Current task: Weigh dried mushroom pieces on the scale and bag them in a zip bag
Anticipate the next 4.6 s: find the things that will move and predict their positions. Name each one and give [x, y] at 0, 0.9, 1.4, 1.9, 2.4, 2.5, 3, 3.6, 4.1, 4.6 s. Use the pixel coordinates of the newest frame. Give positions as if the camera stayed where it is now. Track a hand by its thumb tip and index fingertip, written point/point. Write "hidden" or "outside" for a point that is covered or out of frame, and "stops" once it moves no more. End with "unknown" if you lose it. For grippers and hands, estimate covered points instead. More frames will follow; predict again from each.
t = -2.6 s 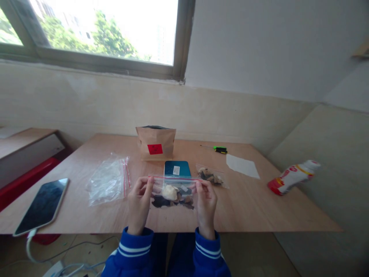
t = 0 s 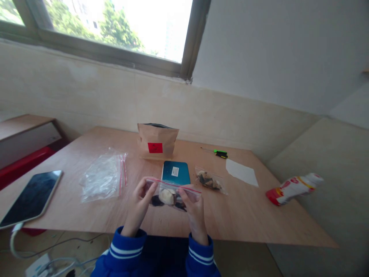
zip bag filled with dried mushrooms: [170, 197] [168, 197] [167, 195] [167, 194] [165, 195] [166, 195] [162, 196] [171, 194] [211, 176] [212, 180]
left hand: [157, 183]/[158, 183] [162, 188]/[162, 187] [165, 188]/[165, 187] [166, 187]/[166, 187] [160, 184]/[161, 185] [159, 183]/[162, 187] [142, 178]/[143, 189] [151, 179]/[160, 179] [142, 183]/[152, 180] [134, 183]/[142, 184]
right hand: [179, 188]/[178, 190] [174, 188]/[174, 191] [170, 187]/[170, 188] [168, 187]/[170, 188] [175, 185]/[170, 190] [177, 185]/[172, 191] [184, 186]/[171, 186] [182, 191]/[184, 190] [221, 169]/[226, 170] [161, 137]/[158, 127]

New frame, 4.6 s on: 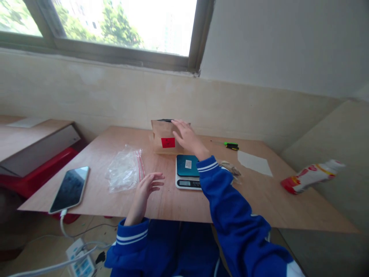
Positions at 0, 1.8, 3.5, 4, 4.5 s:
brown paper pouch with red label: [170, 137] [167, 156] [168, 153] [166, 156] [165, 156]
left hand: [154, 175]/[161, 176] [168, 167]/[172, 174] [167, 160]/[171, 167] [171, 168]/[174, 176] [173, 169]/[178, 175]

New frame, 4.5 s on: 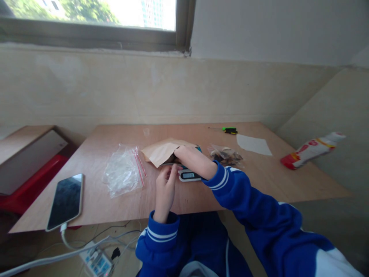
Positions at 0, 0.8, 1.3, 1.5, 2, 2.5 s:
brown paper pouch with red label: [164, 152] [161, 140] [152, 134] stops
dried mushroom with round cream cap: hidden [195, 140] [182, 150] [187, 146] [199, 157] [196, 156]
left hand: [176, 165]/[182, 170] [153, 141]/[157, 144] [146, 132]/[149, 134] [145, 131]/[149, 132] [147, 133]/[151, 135] [148, 134]/[152, 136]

